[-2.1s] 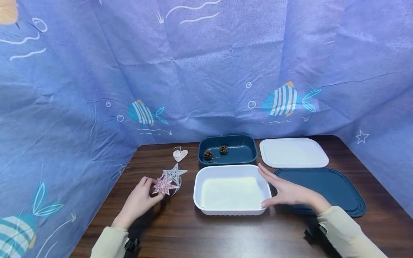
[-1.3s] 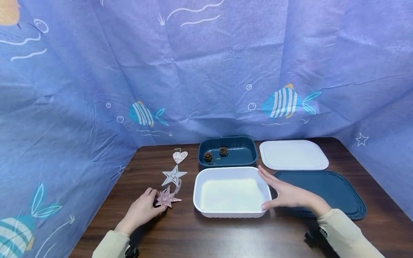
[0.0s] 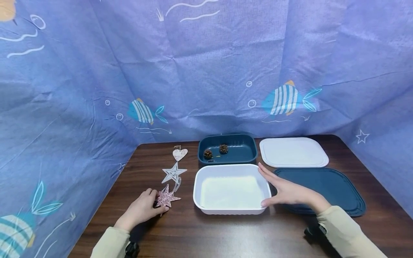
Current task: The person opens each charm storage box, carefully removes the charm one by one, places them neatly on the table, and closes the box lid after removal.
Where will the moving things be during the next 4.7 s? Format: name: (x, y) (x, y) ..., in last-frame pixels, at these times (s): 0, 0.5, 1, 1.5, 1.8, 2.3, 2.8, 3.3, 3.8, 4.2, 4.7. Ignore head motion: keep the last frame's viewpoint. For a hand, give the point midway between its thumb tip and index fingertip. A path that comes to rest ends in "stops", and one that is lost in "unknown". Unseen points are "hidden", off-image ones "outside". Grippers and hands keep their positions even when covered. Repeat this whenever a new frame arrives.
left hand: (162, 206) (159, 186) (177, 164) (198, 141) (208, 128) (229, 127) (231, 135) (229, 147) (226, 155) (224, 156) (225, 150)

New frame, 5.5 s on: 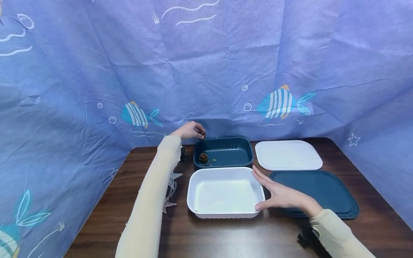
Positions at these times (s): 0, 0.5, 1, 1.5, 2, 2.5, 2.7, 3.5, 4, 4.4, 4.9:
small brown pine cone: (203, 134) (175, 135) (153, 141) (151, 152) (152, 157) (152, 156) (151, 156) (146, 159) stops
left hand: (204, 136) (176, 133) (154, 139) (152, 150) (151, 154) (153, 155) (152, 156) (146, 160) stops

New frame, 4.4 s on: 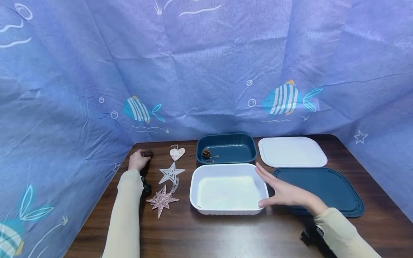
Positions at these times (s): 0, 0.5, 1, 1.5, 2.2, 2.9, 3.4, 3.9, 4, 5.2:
left hand: (145, 155) (145, 156) (144, 147) (168, 140) (195, 139) (208, 144) (212, 150) (211, 154) stops
right hand: (258, 185) (257, 185) (258, 185) (258, 182) (253, 164) (254, 164) unknown

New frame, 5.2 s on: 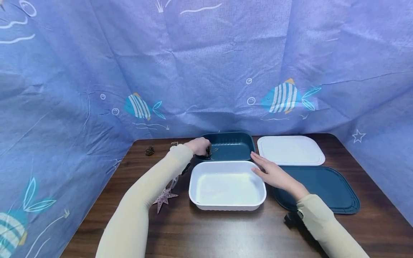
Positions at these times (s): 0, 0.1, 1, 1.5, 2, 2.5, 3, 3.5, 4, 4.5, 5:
small brown pine cone: (208, 150) (208, 150) (200, 129) (178, 125) (150, 128) (135, 142) (137, 155) (139, 160) (139, 160) (140, 162) (141, 163)
left hand: (209, 154) (210, 153) (203, 131) (182, 124) (154, 128) (140, 143) (139, 156) (141, 160) (140, 159) (136, 162) (141, 149)

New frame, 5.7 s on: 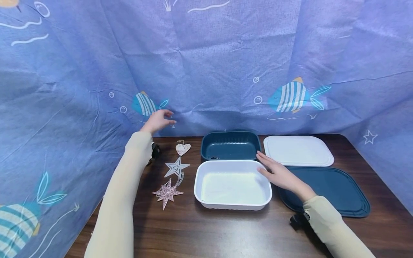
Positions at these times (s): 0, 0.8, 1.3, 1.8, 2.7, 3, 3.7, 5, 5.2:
white-tipped pine cone: (214, 158) (214, 158) (214, 158) (215, 157) (217, 155) (216, 154) (210, 142) (142, 151) (137, 155)
left hand: (174, 118) (210, 120) (220, 140) (221, 153) (217, 157) (218, 158) (212, 145) (142, 149) (137, 154)

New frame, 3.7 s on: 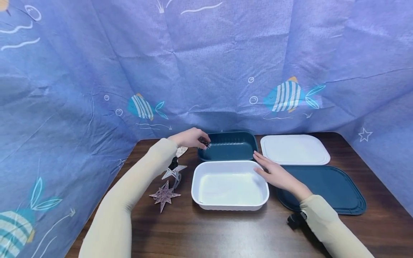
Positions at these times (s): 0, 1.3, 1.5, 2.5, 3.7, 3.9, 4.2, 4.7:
white-tipped pine cone: (206, 143) (137, 153) (132, 158) (131, 180) (135, 179) stops
left hand: (208, 146) (138, 151) (133, 156) (131, 178) (131, 182) stops

